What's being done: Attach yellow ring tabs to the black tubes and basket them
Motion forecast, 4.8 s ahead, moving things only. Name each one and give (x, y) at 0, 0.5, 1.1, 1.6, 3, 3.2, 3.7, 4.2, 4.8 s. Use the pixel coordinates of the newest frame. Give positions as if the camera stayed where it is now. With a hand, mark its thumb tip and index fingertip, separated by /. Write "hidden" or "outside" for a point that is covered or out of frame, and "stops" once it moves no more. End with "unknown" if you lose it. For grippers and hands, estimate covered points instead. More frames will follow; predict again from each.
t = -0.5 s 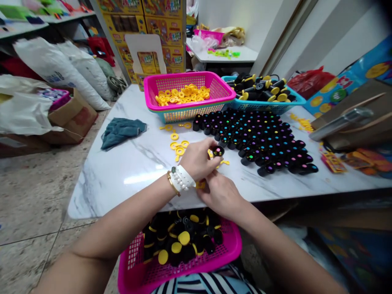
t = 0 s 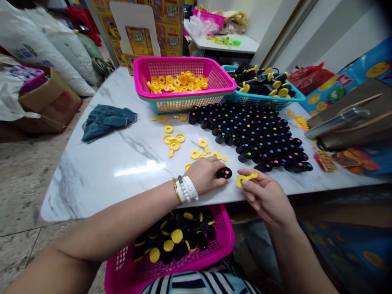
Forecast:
black tube with pink dot: (224, 173) (225, 177) (222, 171) (220, 174) (223, 177) (222, 175) (223, 183) hidden hidden
yellow ring tab: (242, 180) (226, 172) (234, 173) (226, 172) (225, 174) (224, 172) (225, 179) hidden hidden
yellow ring tab: (189, 167) (189, 167) (189, 167) (189, 167) (189, 167) (189, 167) (189, 167) (198, 173) (243, 190)
left hand: (225, 181)/(226, 172) (222, 177)/(221, 177) (219, 175)/(224, 168) (222, 180)/(222, 174) (228, 181)/(229, 184) (228, 181)/(229, 184) (222, 187)/(216, 183) (206, 180)/(207, 180) (253, 163)/(240, 153)
right hand: (239, 181)/(237, 173) (230, 172)/(227, 163) (236, 171)/(232, 165) (226, 167)/(222, 164) (228, 172)/(219, 166) (223, 176)/(217, 166) (222, 175)/(216, 171) (219, 196)/(216, 180) (255, 191)/(251, 191)

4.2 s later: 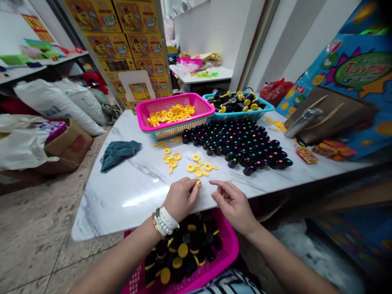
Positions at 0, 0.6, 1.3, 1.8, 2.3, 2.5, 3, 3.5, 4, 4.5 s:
black tube with green dot: hidden (232, 160) (232, 165) (228, 179) (230, 178) (228, 178) (224, 180) (220, 201) (221, 200) hidden
yellow ring tab: (198, 183) (241, 193) (241, 190) (233, 181) (236, 179) (234, 178) (235, 181) (225, 200) (221, 194) hidden
left hand: (201, 184)/(202, 185) (240, 165)/(229, 159) (235, 169)/(226, 167) (229, 184)/(223, 181) (229, 170)/(227, 180) (231, 176)/(229, 178) (231, 185)/(229, 185) (229, 206)/(222, 198) (204, 174)/(204, 168) (200, 176)/(201, 172)
right hand: (212, 195)/(208, 183) (245, 190)/(243, 190) (240, 181)/(243, 182) (228, 169)/(234, 174) (228, 169)/(234, 174) (228, 170)/(234, 175) (223, 175)/(228, 174) (225, 201)/(224, 195) (221, 197)/(224, 194) (219, 202)/(216, 207)

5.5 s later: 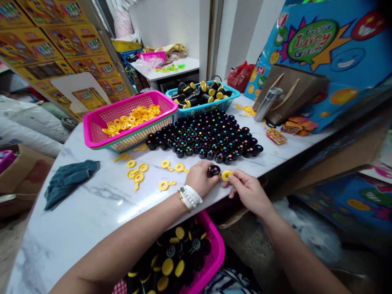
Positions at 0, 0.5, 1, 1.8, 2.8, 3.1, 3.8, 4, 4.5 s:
black tube with purple dot: (214, 171) (212, 181) (212, 178) (213, 182) (213, 183) (213, 184) (214, 186) (197, 219) hidden
yellow ring tab: (227, 176) (217, 179) (215, 176) (218, 179) (216, 179) (216, 179) (218, 182) (207, 218) hidden
yellow ring tab: (164, 185) (164, 185) (164, 185) (164, 185) (164, 185) (164, 185) (164, 185) (161, 186) (175, 188)
left hand: (218, 176)/(215, 168) (218, 186)/(216, 181) (218, 183)/(219, 183) (216, 186)/(219, 183) (218, 185)/(219, 182) (219, 186)/(217, 183) (214, 194)/(214, 187) (181, 197)/(184, 191) (177, 174)/(175, 167)
right hand: (228, 175)/(224, 178) (216, 174)/(212, 171) (214, 173)/(221, 177) (213, 174)/(220, 177) (212, 181)/(218, 179) (217, 180)/(218, 179) (212, 184)/(215, 181) (201, 219)/(203, 214) (181, 186)/(178, 184)

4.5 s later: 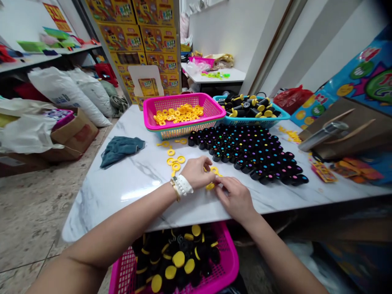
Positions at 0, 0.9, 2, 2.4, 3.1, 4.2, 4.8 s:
black tube with purple dot: hidden (224, 188) (225, 192) (224, 229) hidden hidden hidden
yellow ring tab: (210, 185) (231, 193) (229, 190) (227, 241) hidden hidden hidden
yellow ring tab: (215, 169) (215, 169) (215, 169) (217, 173) (210, 188) (220, 188) (215, 177)
left hand: (214, 174)/(213, 166) (231, 196)/(225, 190) (230, 199)/(232, 194) (212, 185)/(218, 180) (211, 167)/(216, 165) (213, 180)/(213, 171) (211, 184)/(215, 180)
right hand: (217, 186)/(213, 183) (229, 184)/(235, 184) (225, 188)/(227, 185) (231, 236)/(226, 237) (215, 176)/(218, 169) (218, 191)/(216, 184) (216, 181)/(213, 173)

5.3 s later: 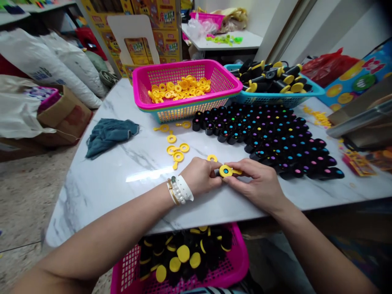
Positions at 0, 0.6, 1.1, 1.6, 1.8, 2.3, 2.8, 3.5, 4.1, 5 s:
black tube with blue dot: (220, 172) (226, 175) (226, 176) (224, 177) (225, 177) (221, 182) (218, 183) hidden hidden hidden
yellow ring tab: (226, 171) (229, 171) (228, 172) (226, 174) (226, 173) (225, 182) (223, 183) hidden hidden hidden
black tube with blue dot: hidden hidden hidden hidden hidden hidden hidden hidden (220, 136) (219, 173)
yellow ring tab: (212, 158) (212, 158) (212, 158) (212, 158) (212, 158) (212, 158) (212, 158) (216, 162) (214, 179) (224, 172)
left hand: (219, 179)/(226, 177) (233, 168)/(235, 173) (232, 168)/(232, 179) (230, 169)/(228, 180) (232, 187)/(229, 183) (223, 189)/(223, 183) (225, 191)/(220, 185) (215, 165)/(210, 159) (231, 141)/(218, 132) (227, 180)/(225, 171)
right hand: (228, 177)/(224, 166) (230, 177)/(226, 168) (231, 172)/(226, 166) (227, 173)/(230, 169) (241, 172)/(236, 167) (221, 182)/(227, 180) (216, 183)/(225, 179) (233, 208)/(230, 200) (222, 186)/(216, 173) (224, 177)/(219, 166)

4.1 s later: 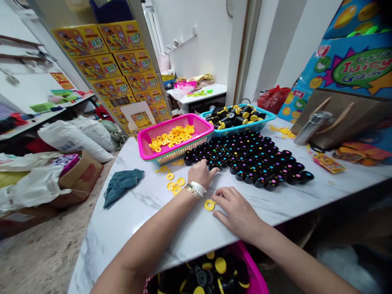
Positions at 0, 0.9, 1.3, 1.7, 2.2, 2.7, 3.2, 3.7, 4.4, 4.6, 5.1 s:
black tube with blue dot: (210, 166) (216, 198) (221, 200) (222, 199) (216, 198) (242, 277) stops
yellow ring tab: (209, 204) (218, 195) (221, 197) (221, 194) (217, 195) (248, 279) (244, 264) stops
black tube with blue dot: hidden hidden hidden hidden hidden hidden hidden (221, 166) (216, 196) (215, 195) (213, 198)
yellow ring tab: (181, 181) (181, 181) (181, 181) (181, 181) (181, 181) (185, 179) (232, 212) (249, 206) (236, 200) (219, 198) (214, 196)
yellow ring tab: (177, 190) (177, 190) (177, 190) (177, 190) (177, 190) (200, 204) (231, 223) (225, 221) stops
left hand: (219, 169)/(207, 163) (220, 203)/(219, 195) (220, 193)/(225, 202) (220, 194)/(224, 200) (222, 212)/(227, 205) (187, 190)/(184, 186) (215, 179)/(213, 177) (230, 169)/(217, 164) (218, 203)/(215, 195) (218, 204)/(215, 199) (221, 204)/(216, 198)
right hand: (218, 210)/(211, 198) (216, 200)/(211, 192) (216, 201)/(212, 194) (223, 189)/(221, 187) (210, 195)/(213, 192) (247, 280)/(242, 286) (224, 206)/(219, 195) (245, 207)/(242, 197) (241, 202)/(239, 204) (222, 196)/(220, 189) (213, 193)/(213, 191)

